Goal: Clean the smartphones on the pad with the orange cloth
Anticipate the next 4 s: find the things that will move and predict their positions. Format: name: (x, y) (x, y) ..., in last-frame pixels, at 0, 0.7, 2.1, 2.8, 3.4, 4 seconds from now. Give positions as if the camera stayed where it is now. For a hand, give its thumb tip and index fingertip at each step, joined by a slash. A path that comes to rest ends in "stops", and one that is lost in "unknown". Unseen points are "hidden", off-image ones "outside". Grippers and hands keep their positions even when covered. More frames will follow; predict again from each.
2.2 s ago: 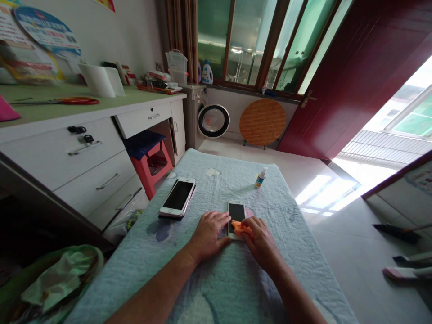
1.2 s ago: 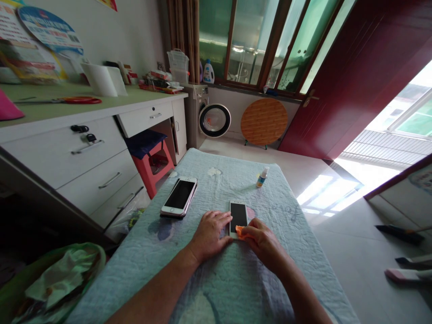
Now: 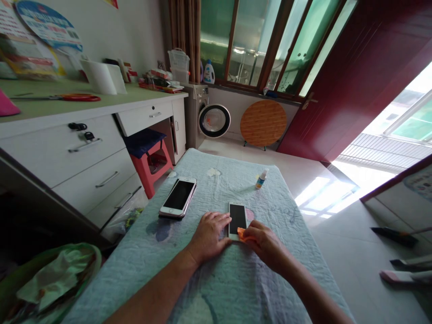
orange cloth: (243, 234) (228, 201) (230, 232) (233, 200) (232, 199) (240, 200)
left hand: (232, 241)/(233, 220) (233, 241)/(235, 220) (233, 238)/(227, 209) (231, 239)/(232, 220) (234, 240)/(238, 226) (234, 240)/(238, 226)
right hand: (247, 238)/(245, 244) (232, 201)/(230, 205) (235, 237)/(231, 242) (238, 202)/(235, 203) (237, 199)/(231, 201) (242, 200)/(238, 201)

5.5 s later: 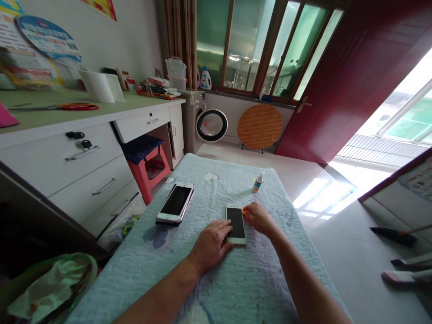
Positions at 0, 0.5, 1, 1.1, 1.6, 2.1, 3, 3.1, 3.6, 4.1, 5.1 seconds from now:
orange cloth: (244, 212) (248, 241) (245, 220) (243, 213) (245, 223) (247, 256) (226, 205) (225, 204) (240, 205) hidden hidden
right hand: (247, 213)/(242, 215) (254, 244)/(248, 248) (249, 221)/(243, 222) (247, 215)/(242, 217) (248, 224)/(244, 227) (253, 256)/(244, 259) (227, 203)/(225, 204) (226, 204)/(224, 204) (244, 204)/(240, 205) (224, 205)/(220, 208) (224, 205)/(221, 209)

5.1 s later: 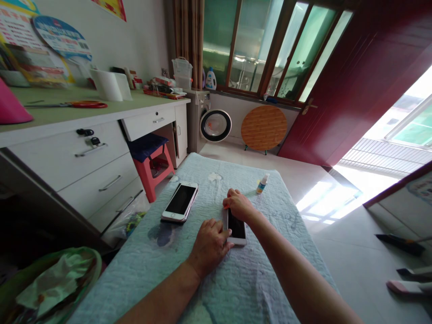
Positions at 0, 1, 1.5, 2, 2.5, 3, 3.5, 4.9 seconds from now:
orange cloth: hidden hidden hidden (236, 250) (245, 239) (231, 227) (245, 245) (239, 244)
left hand: (231, 244)/(232, 232) (231, 241)/(222, 204) (230, 243)/(224, 204) (228, 246)/(235, 228) (231, 242)/(234, 225) (226, 241)/(233, 220) (223, 242)/(233, 223) (227, 237)/(236, 227)
right hand: (228, 205)/(225, 209) (230, 243)/(226, 248) (226, 232)/(223, 233) (244, 247)/(236, 255) (250, 243)/(245, 246) (232, 231)/(227, 236) (249, 248)/(242, 247) (241, 242)/(238, 246)

